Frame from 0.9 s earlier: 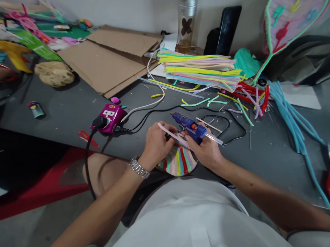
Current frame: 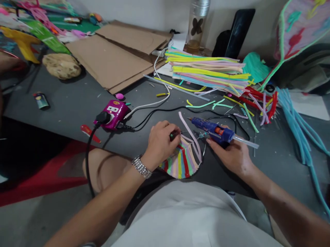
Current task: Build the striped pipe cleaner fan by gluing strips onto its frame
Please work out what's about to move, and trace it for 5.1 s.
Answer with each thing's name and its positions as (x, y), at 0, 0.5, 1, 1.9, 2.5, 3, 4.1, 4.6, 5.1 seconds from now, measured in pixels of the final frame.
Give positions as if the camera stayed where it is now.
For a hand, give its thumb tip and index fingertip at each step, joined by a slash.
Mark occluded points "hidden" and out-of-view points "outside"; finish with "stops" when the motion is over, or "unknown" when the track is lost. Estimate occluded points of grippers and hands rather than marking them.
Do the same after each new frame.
blue hot glue gun: (214, 132) (205, 140) (201, 150) (200, 151) (201, 153) (200, 152) (201, 152) (202, 152) (222, 137)
pale pink pipe cleaner: (191, 134) (181, 137) (178, 141) (177, 140) (178, 141) (177, 140) (178, 140) (178, 140) (210, 125)
right hand: (207, 139)/(211, 137) (206, 146)/(205, 145) (205, 150)/(202, 149) (205, 149)/(202, 148) (206, 150)/(202, 148) (205, 149)/(202, 148) (206, 149)/(206, 152) (207, 148)/(205, 149) (212, 143)/(212, 139)

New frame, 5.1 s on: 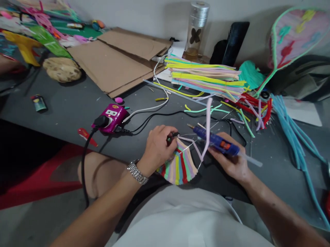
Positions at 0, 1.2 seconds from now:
blue hot glue gun: (219, 143) (226, 143)
striped pipe cleaner fan: (179, 166) (175, 160)
pale pink pipe cleaner: (208, 130) (189, 145)
left hand: (175, 138)/(177, 134) (189, 161)/(193, 157)
right hand: (209, 148)/(210, 144) (213, 152)/(211, 153)

